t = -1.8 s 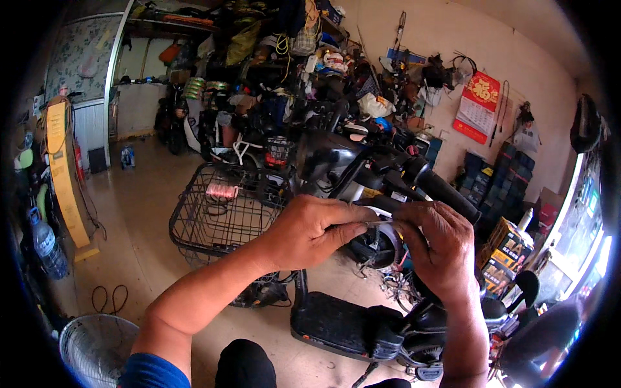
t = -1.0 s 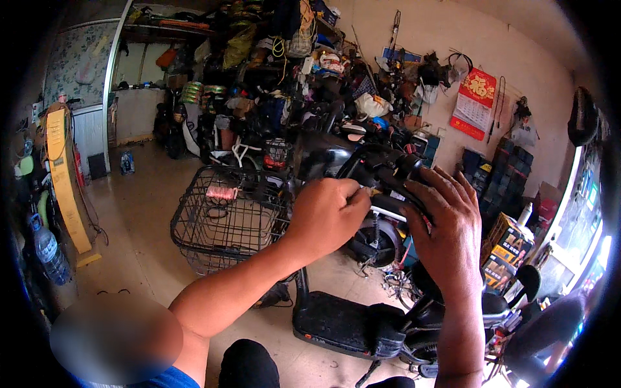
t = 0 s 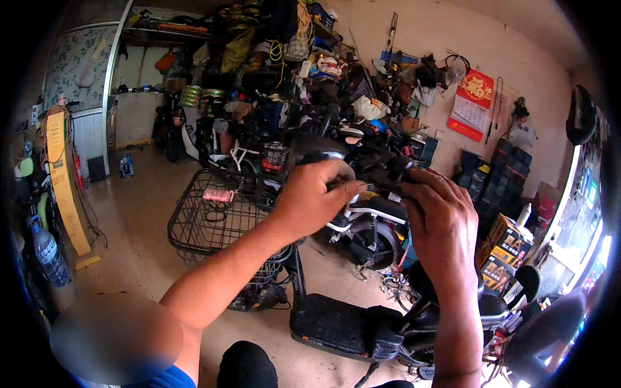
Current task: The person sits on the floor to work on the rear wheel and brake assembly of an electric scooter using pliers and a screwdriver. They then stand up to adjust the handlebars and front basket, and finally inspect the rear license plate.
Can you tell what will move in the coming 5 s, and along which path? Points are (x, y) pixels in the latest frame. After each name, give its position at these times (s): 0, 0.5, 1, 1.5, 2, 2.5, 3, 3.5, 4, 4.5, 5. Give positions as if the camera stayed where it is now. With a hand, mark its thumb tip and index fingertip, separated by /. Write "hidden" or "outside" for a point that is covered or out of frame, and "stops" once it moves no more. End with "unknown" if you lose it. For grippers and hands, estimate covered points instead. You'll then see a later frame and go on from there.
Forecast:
black electric scooter with wire basket: (335, 252) (328, 246) (318, 240) (314, 239) (312, 239) (317, 234) (320, 234) (320, 233) stops
thin brake cable with black sheath: (370, 186) (352, 180) (354, 166) (362, 184) (362, 185) (376, 190) (386, 194) (380, 189) (359, 176) (355, 160) (352, 154)
left hand: (359, 187)/(349, 187) (338, 184)/(343, 174) (340, 181)/(350, 169) (356, 191)/(347, 186) (360, 187)/(345, 185) (365, 196)/(359, 190) (382, 206)/(382, 208) (376, 200)/(376, 199) (346, 182)/(349, 170) (339, 170)/(349, 157) (338, 164)/(345, 154)
right hand: (414, 204)/(412, 188) (405, 209)/(408, 189) (408, 211)/(400, 188) (404, 210)/(400, 186) (405, 209)/(399, 188) (422, 201)/(415, 182) (405, 201)/(410, 186) (405, 200)/(410, 186) (409, 200)/(411, 183) (408, 203)/(409, 185) (407, 208)/(397, 190)

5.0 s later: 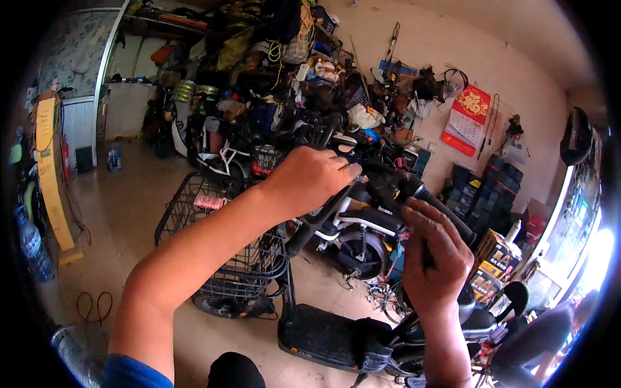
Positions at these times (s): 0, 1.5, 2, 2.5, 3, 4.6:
black electric scooter with wire basket: (320, 257) (319, 252) (317, 254) (314, 256) (319, 259) (333, 299)
thin brake cable with black sheath: (359, 171) (350, 154) (351, 167) (289, 206) (303, 204) (255, 269)
left hand: (343, 181)/(351, 171) (334, 175)/(340, 168) (343, 172)/(348, 162) (287, 209)/(284, 209) (300, 207)/(294, 210) (250, 267)/(254, 275)
right hand: (418, 235)/(410, 216) (403, 237)/(397, 210) (395, 238)/(395, 207) (458, 223)/(460, 205) (445, 209)/(450, 191) (339, 147)/(350, 108)

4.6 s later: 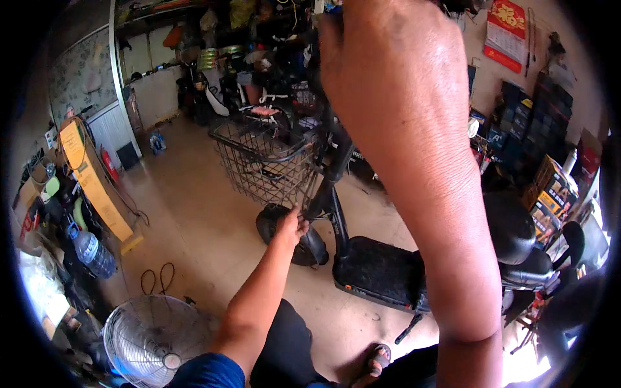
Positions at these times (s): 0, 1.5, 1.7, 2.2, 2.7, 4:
black electric scooter with wire basket: (364, 223) (370, 238) (370, 238) (366, 230) (362, 229) (358, 231)
thin brake cable with black sheath: (302, 206) (299, 197) (305, 195) (303, 201) (299, 202) (316, 215)
left hand: (297, 204)/(302, 212) (296, 197)/(300, 200) (310, 207)/(301, 197) (320, 222)/(316, 214) (322, 221)/(313, 220) (322, 220)/(318, 216)
right hand: (322, 34)/outside (355, 263)/(358, 255) (342, 238)/(356, 222) (327, 225)/(337, 211) stops

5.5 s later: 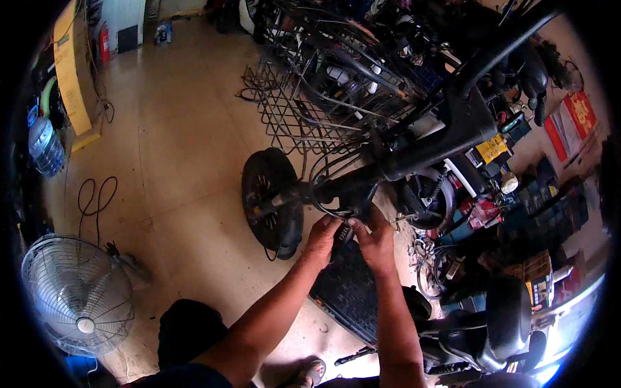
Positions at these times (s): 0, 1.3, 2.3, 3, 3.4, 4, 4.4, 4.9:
black electric scooter with wire basket: (374, 228) (370, 231) (370, 232) (369, 238) (373, 241) (369, 248) (370, 250) (363, 247)
left hand: (338, 215)/(344, 212) (338, 218)/(343, 211) (342, 212)/(349, 205) (339, 218)/(345, 210) (344, 213)/(343, 214) (333, 227)/(329, 218) (344, 225)/(341, 214) (337, 226)/(336, 211)
right hand: (351, 221)/(360, 202) (354, 226)/(357, 205) (359, 214)/(356, 206) (359, 221)/(358, 200) (352, 226)/(354, 200) (347, 231)/(346, 205) stops

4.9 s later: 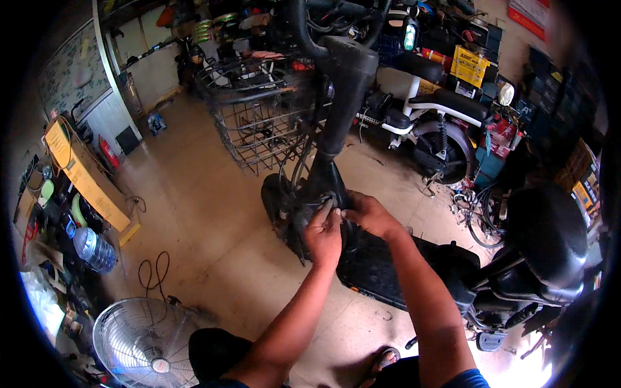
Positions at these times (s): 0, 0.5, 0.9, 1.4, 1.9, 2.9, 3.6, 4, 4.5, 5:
black electric scooter with wire basket: (369, 223) (378, 219) (381, 221) (383, 217) (382, 218) (410, 215) stops
left hand: (338, 214)/(333, 201) (324, 209)/(324, 203) (329, 208)/(328, 201) (335, 214)/(331, 206) (329, 210)/(329, 205) (343, 210)/(348, 195) (336, 201)/(345, 192) (346, 214)/(350, 203) (331, 209)/(343, 201) (336, 202)/(341, 190)
right hand: (345, 215)/(340, 196) (338, 211)/(345, 181) (339, 210)/(346, 185) (341, 212)/(345, 189) (337, 213)/(342, 185) (346, 212)/(356, 187) (350, 211)/(357, 187) (353, 209)/(356, 185) (350, 208)/(348, 187) (348, 201)/(347, 186)

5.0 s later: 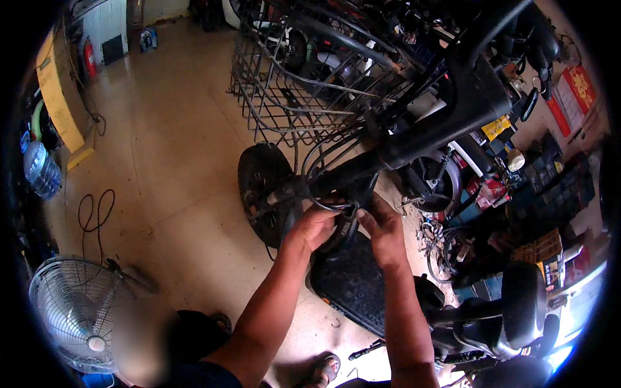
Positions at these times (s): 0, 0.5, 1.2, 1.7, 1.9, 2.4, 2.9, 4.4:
thin brake cable with black sheath: (328, 207) (332, 207) (327, 201) (315, 189) hidden hidden hidden hidden
left hand: (339, 204)/(346, 192) (343, 195)/(352, 191) (346, 220)/(339, 211) (332, 270)/(332, 259) (349, 289)/(346, 274) (414, 353)/(425, 335) (389, 382)/(398, 373) (390, 387)/(396, 379)
right hand: (359, 212)/(360, 192) (365, 200)/(363, 187) (374, 246)/(374, 232) (398, 353)/(398, 330) (414, 387)/(408, 373) outside outside outside

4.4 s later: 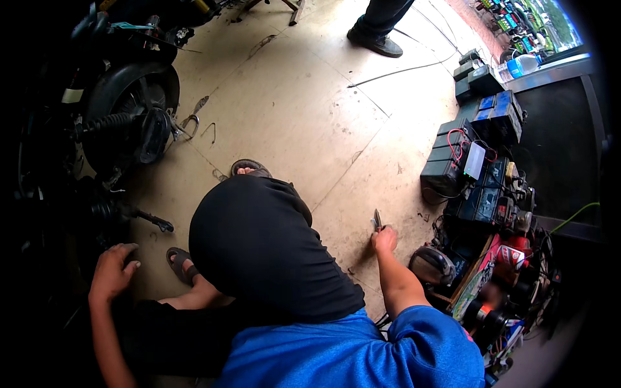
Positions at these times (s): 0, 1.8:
red-handled pliers: (377, 224) (396, 226)
left hand: (136, 266)/(133, 248) (128, 281)/(126, 264)
right hand: (378, 231)/(382, 231) (352, 237)/(352, 237)

